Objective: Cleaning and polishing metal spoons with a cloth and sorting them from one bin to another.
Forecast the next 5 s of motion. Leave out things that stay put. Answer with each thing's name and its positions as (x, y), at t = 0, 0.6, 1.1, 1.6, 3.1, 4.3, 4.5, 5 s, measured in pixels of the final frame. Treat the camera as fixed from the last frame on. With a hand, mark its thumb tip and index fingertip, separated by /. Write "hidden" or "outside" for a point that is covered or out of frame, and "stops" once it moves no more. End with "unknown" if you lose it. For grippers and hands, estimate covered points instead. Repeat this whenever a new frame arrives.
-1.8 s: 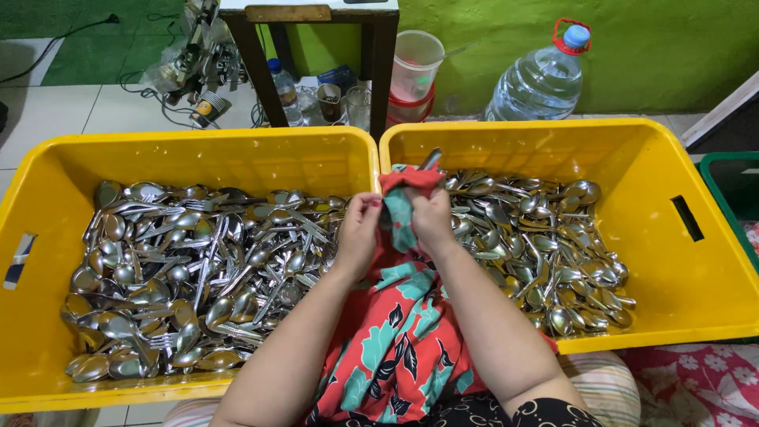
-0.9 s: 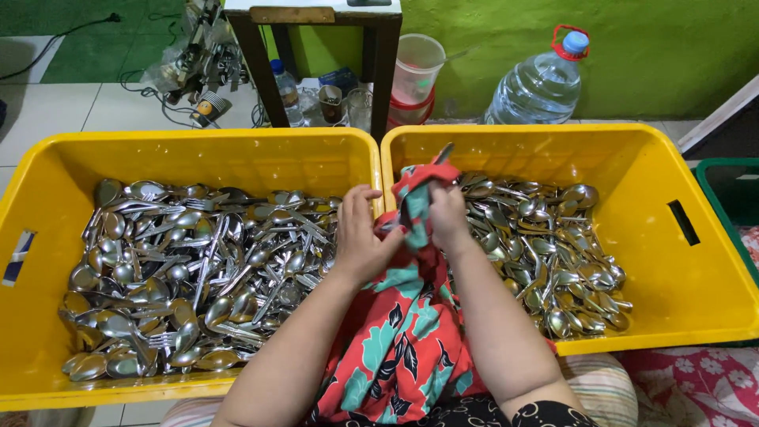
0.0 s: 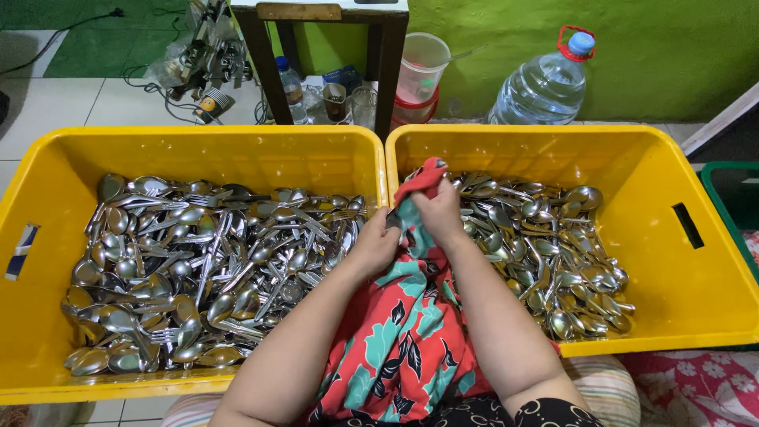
left hand: (400, 237)/(407, 224) (406, 237)/(410, 234) (396, 227)/(402, 218) (404, 226)/(410, 214) (398, 227)/(399, 223) (394, 233)/(384, 197) (407, 235)/(394, 211) (412, 243)/(402, 225)
right hand: (410, 192)/(412, 187) (430, 179)/(428, 186) (398, 199)/(399, 198) (445, 175)/(444, 177) (396, 207)/(395, 202) (403, 188)/(399, 196) (423, 178)/(412, 188) (467, 158)/(446, 163)

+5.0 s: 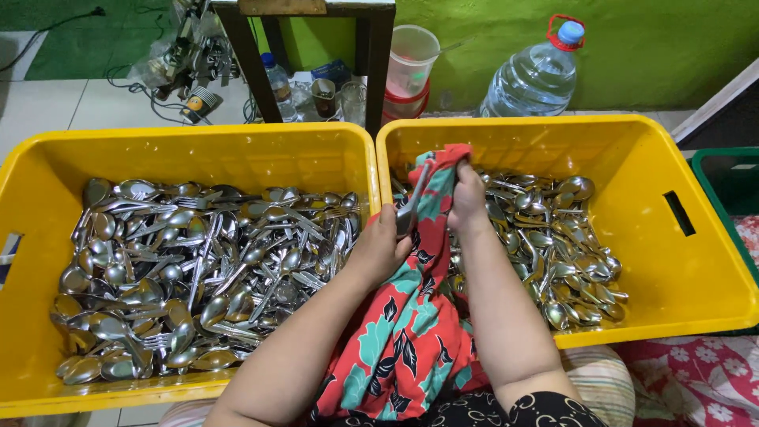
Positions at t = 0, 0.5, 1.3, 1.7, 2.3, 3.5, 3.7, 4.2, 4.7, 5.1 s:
red floral cloth: (406, 299) (405, 301) (406, 300) (404, 303) (397, 307) (390, 287) (390, 289) (389, 298) (403, 302) (400, 305)
short metal soup spoon: (414, 199) (418, 204) (415, 204) (412, 207) (392, 174) hidden hidden hidden hidden hidden
long metal spoon: hidden hidden hidden hidden hidden (290, 204) (291, 196) (357, 209) (414, 195) (404, 189)
left hand: (406, 239)/(396, 222) (404, 242)/(396, 225) (397, 240)/(395, 224) (397, 244)/(395, 226) (384, 224)/(373, 201) (300, 207)/(298, 211) (299, 189)/(289, 181) (359, 203)/(356, 187) (398, 220)/(406, 223) (388, 216)/(391, 225)
right hand: (460, 153)/(439, 158) (417, 172)/(419, 174) (419, 173)/(418, 178) (433, 167)/(423, 171) (388, 198)/(390, 193) (476, 154)/(446, 148) (456, 163)/(426, 159) (382, 196)/(377, 185) (433, 169)/(430, 179) (395, 186)/(401, 170)

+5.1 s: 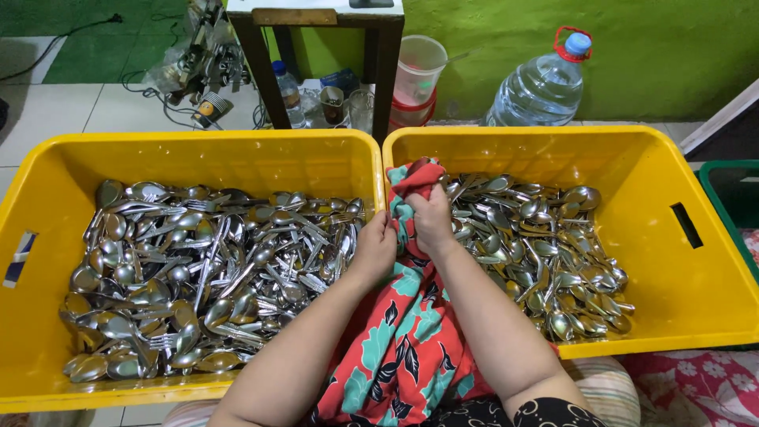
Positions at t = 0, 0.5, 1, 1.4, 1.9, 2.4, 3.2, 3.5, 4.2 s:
long metal spoon: (409, 196) (423, 205) (403, 191) (425, 200) (404, 195) (427, 201) (388, 178) (411, 186) (412, 191)
left hand: (392, 222)/(396, 231) (408, 232)/(407, 240) (393, 223)/(398, 230) (408, 233)/(410, 241) (396, 228)/(400, 234) (407, 230)/(410, 237) (380, 207)/(387, 220) (400, 221)/(403, 231) (397, 225)/(401, 232)
right hand: (400, 193)/(406, 177) (440, 176)/(444, 184) (404, 192)/(408, 187) (422, 184)/(432, 177) (409, 186)/(413, 184) (440, 172)/(441, 180) (414, 185)/(417, 179) (418, 181)/(423, 178) (430, 177)/(424, 177)

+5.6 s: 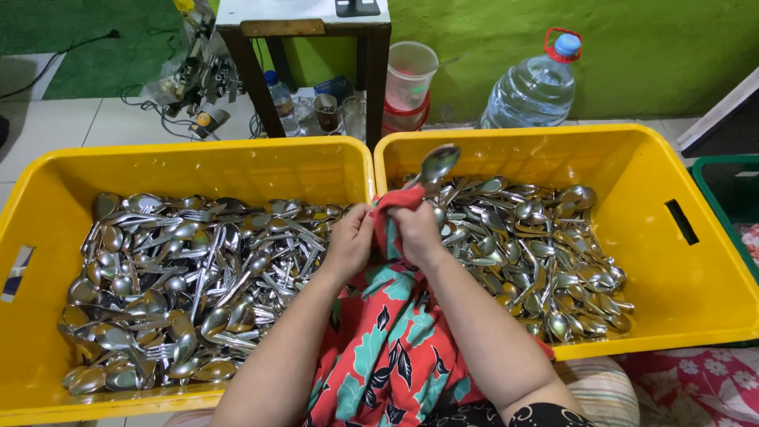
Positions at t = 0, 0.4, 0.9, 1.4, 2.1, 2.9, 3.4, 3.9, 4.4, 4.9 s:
red floral cloth: (394, 314) (390, 310) (391, 312) (393, 311) (397, 306) (387, 299) (388, 300) (384, 305) (387, 307) (397, 311)
long metal spoon: (417, 181) (434, 174) (398, 147) (445, 167) (476, 148) hidden hidden hidden hidden hidden
long metal spoon: hidden hidden hidden hidden hidden hidden hidden (290, 203) (360, 226) (404, 209)
left hand: (370, 215)/(380, 221) (383, 211)/(382, 217) (385, 218)/(381, 222) (384, 231)/(389, 226) (402, 248)/(393, 225) (320, 291)/(298, 267) (304, 248)/(303, 245) (294, 187)/(297, 182) (374, 211)/(361, 208) (393, 229)/(402, 231)
right hand: (382, 211)/(386, 199) (395, 202)/(403, 188) (392, 199)/(394, 190) (423, 178)/(417, 183) (468, 170)/(455, 183) (439, 168)/(420, 176) (435, 172)/(418, 180) (429, 177)/(412, 193) (382, 202)/(380, 204) (412, 183)/(404, 194)

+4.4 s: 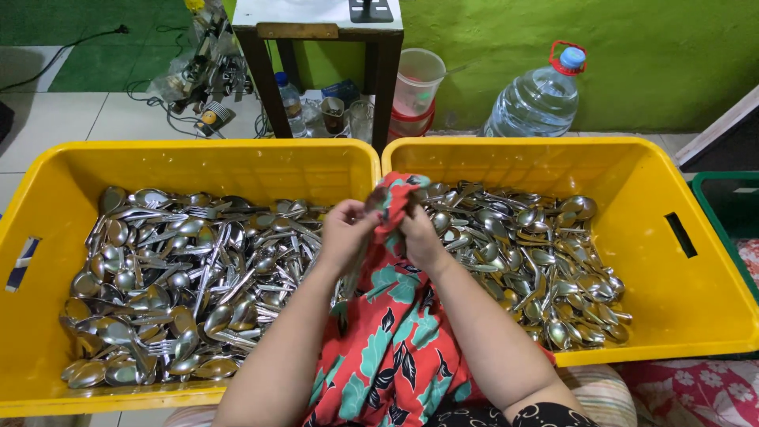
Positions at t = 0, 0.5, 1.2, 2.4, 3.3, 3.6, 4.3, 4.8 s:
long metal spoon: (366, 228) (410, 212) (421, 209) (421, 211) (393, 197) (394, 196) (420, 177) (414, 168)
left hand: (380, 213)/(367, 210) (399, 231)/(407, 234) (402, 235)/(405, 241) (403, 236)/(403, 244) (383, 219)/(386, 230) (382, 225)/(385, 233) (382, 226)/(386, 232) (374, 225)/(383, 226)
right hand: (390, 204)/(387, 206) (419, 187)/(411, 197) (413, 191)/(424, 182) (438, 181)/(435, 188) (397, 207)/(395, 204) (391, 210)/(396, 202) (400, 196)/(405, 193) (387, 211)/(391, 203)

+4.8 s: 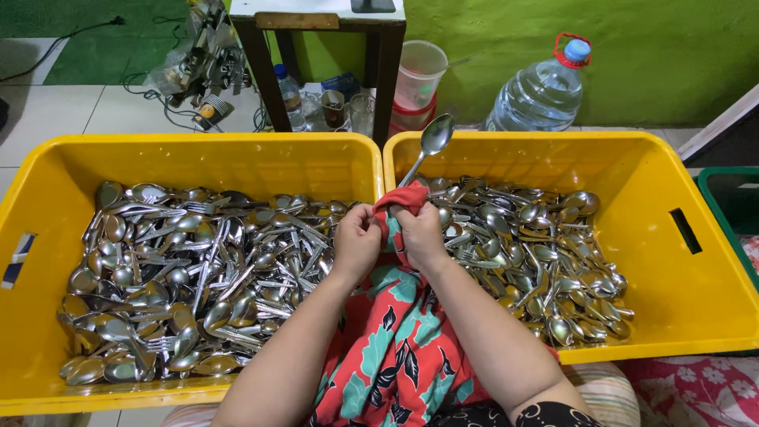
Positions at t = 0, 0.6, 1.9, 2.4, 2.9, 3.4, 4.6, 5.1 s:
red floral cloth: (396, 314) (396, 315) (400, 307) (393, 302) (397, 304) (392, 292) stops
long metal spoon: (416, 165) (419, 164) (457, 142) (444, 139) (460, 162) hidden hidden hidden
left hand: (376, 222)/(384, 224) (377, 222)/(385, 227) (407, 240)/(403, 221) (371, 214)/(368, 207) (397, 225)/(389, 218) (345, 192)/(347, 181) (294, 247)/(275, 237) (288, 264)/(281, 264)
right hand: (389, 208)/(393, 201) (390, 209)/(395, 197) (452, 173)/(451, 180) (416, 190)/(422, 182) (451, 175)/(448, 181) (431, 178)/(453, 170) (432, 203)/(429, 200) (450, 193)/(451, 203)

